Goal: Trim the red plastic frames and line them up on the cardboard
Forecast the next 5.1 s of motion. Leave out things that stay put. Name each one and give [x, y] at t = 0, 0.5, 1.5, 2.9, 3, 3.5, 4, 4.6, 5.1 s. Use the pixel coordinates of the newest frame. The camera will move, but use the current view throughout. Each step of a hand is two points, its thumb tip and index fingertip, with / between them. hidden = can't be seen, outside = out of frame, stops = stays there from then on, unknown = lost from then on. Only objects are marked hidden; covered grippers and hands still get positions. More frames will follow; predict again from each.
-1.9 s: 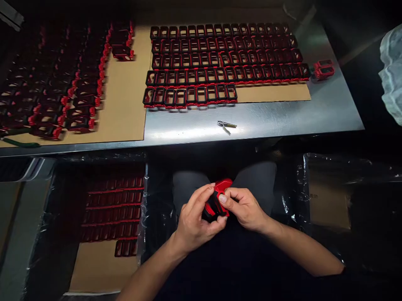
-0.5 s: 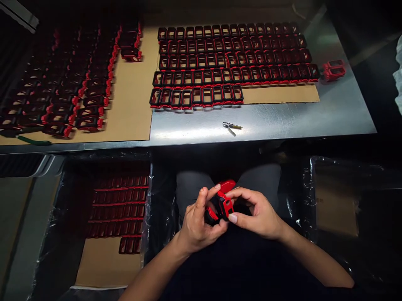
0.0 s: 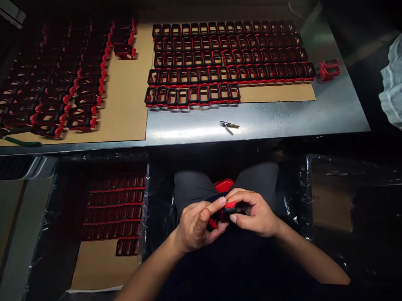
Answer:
red and black plastic frame: [226, 207] [225, 211] [221, 205] [225, 216] [225, 217] [219, 212] [215, 208] [213, 210] [212, 211]
red and black plastic frame: [213, 222] [211, 216] [207, 216] hidden hidden [211, 218] [204, 215] [201, 220] [200, 221]
left hand: [221, 216]/[206, 213] [238, 241]/[202, 189] [225, 222]/[212, 187] [225, 223]/[224, 204] [226, 224]/[223, 203] [225, 220]/[216, 193] [223, 225]/[205, 190] [223, 231]/[203, 193] [220, 238]/[203, 193]
right hand: [230, 218]/[224, 209] [230, 209]/[219, 209] [233, 204]/[227, 192] [228, 213]/[220, 216] [230, 213]/[220, 216] [225, 206]/[219, 211] [238, 156]/[241, 144] [223, 126]/[228, 119] [234, 131]/[238, 125]

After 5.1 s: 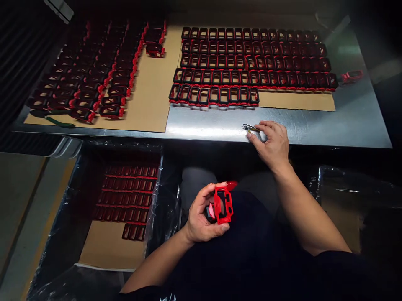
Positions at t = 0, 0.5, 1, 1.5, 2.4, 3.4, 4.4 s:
red and black plastic frame: [223, 205] [233, 209] [234, 215] [237, 214] [237, 213] [218, 210] [236, 196]
red and black plastic frame: [211, 212] [222, 214] [224, 220] [226, 219] [226, 219] [205, 215] [220, 206]
metal nail clipper: [251, 129] [252, 216] [251, 222] [253, 222] [251, 223] [241, 119] [241, 119]
left hand: [229, 231]/[216, 187] [235, 224]/[233, 191] [237, 228]/[236, 196] [238, 228]/[240, 195] [241, 228]/[238, 197] [227, 233]/[210, 198] [238, 222]/[224, 181]
right hand: [249, 132]/[252, 127] [254, 223]/[248, 222] [248, 234]/[245, 231] [250, 235]/[247, 231] [250, 233]/[244, 230] [245, 152]/[245, 151] [241, 212]/[234, 195]

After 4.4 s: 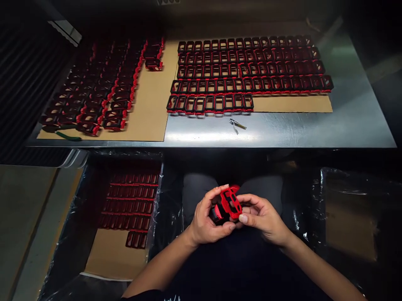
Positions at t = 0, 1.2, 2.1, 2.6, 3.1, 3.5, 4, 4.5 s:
red and black plastic frame: [231, 204] [120, 246] [130, 236] stops
red and black plastic frame: [217, 213] hidden [238, 204] [236, 207] [237, 208] [235, 200] stops
left hand: [236, 230]/[221, 188] [117, 243]/[113, 244] [230, 215]/[241, 183] [236, 226]/[237, 185] [234, 224]/[236, 186] [229, 213]/[233, 184] [241, 216]/[230, 186] [233, 210]/[231, 185]
right hand: [238, 219]/[233, 201] [218, 199]/[218, 193] [238, 219]/[240, 197] [238, 225]/[236, 201] [241, 211]/[233, 205] [237, 212]/[232, 211] [237, 212]/[230, 211] [245, 208]/[239, 197]

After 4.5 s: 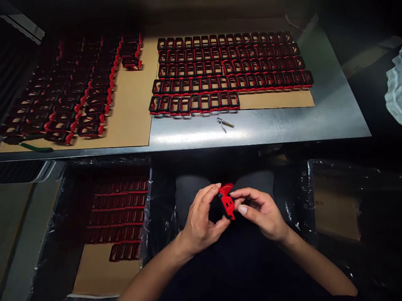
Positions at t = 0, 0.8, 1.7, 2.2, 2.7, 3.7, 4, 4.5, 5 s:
red and black plastic frame: [227, 204] [226, 206] [226, 213] [225, 205] [224, 206] [222, 202] [213, 207] [218, 208] [222, 213]
left hand: [225, 211]/[220, 186] [223, 212]/[209, 191] [228, 227]/[205, 190] [228, 219]/[202, 180] [225, 216]/[206, 188] [221, 213]/[216, 182] [224, 221]/[208, 187] [227, 221]/[215, 186] [229, 218]/[222, 192]
right hand: [237, 208]/[231, 197] [231, 199]/[224, 200] [231, 211]/[222, 211] [233, 209]/[222, 206] [230, 209]/[216, 205] [226, 212]/[224, 199] [232, 206]/[228, 197] [227, 209]/[222, 202] [224, 208]/[220, 206]

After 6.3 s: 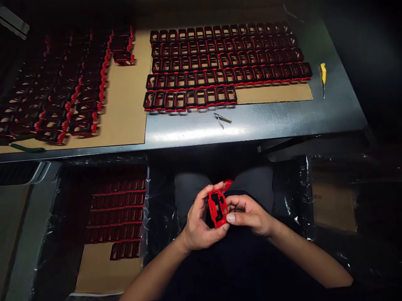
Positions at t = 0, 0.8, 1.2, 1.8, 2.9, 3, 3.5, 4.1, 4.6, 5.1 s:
red and black plastic frame: [217, 208] [220, 203] [223, 203] [225, 205] [223, 206] [223, 206] [220, 199] stops
left hand: [227, 225]/[213, 186] [235, 214]/[220, 181] [237, 219]/[227, 183] [235, 222]/[230, 183] [227, 216]/[221, 202] [227, 216]/[222, 197] [224, 215]/[207, 185] [226, 213]/[217, 185] [226, 212]/[219, 187] [228, 214]/[218, 188]
right hand: [226, 219]/[218, 215] [221, 215]/[221, 203] [219, 217]/[223, 201] [226, 220]/[224, 205] [224, 185]/[213, 178] [224, 185]/[213, 179] [226, 215]/[221, 190] stops

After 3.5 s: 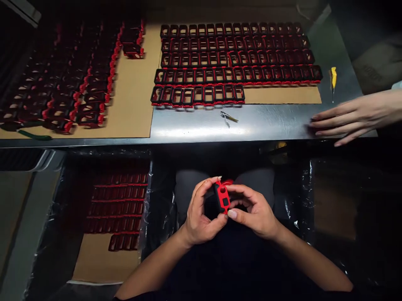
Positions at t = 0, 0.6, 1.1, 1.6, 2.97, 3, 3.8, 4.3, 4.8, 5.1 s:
red and black plastic frame: [222, 197] [225, 198] [225, 197] [225, 198] [217, 198] [217, 198] [104, 247] stops
pair of red and black plastic frames: hidden [324, 122] [324, 122] [324, 122] [324, 122] [324, 122] [324, 122] [324, 122] [278, 145] [220, 200]
left hand: [225, 213]/[210, 182] [227, 212]/[220, 183] [227, 210]/[222, 185] [229, 213]/[221, 186] [217, 220]/[214, 185] [217, 220]/[214, 185] [72, 238]/[77, 239] unknown
right hand: [228, 214]/[224, 189] [228, 215]/[226, 191] [228, 214]/[226, 191] [228, 214]/[225, 191] [221, 216]/[225, 186] [221, 216]/[225, 186] [220, 194]/[219, 180] [244, 172]/[243, 166] [261, 150]/[264, 136] [217, 210]/[218, 176]

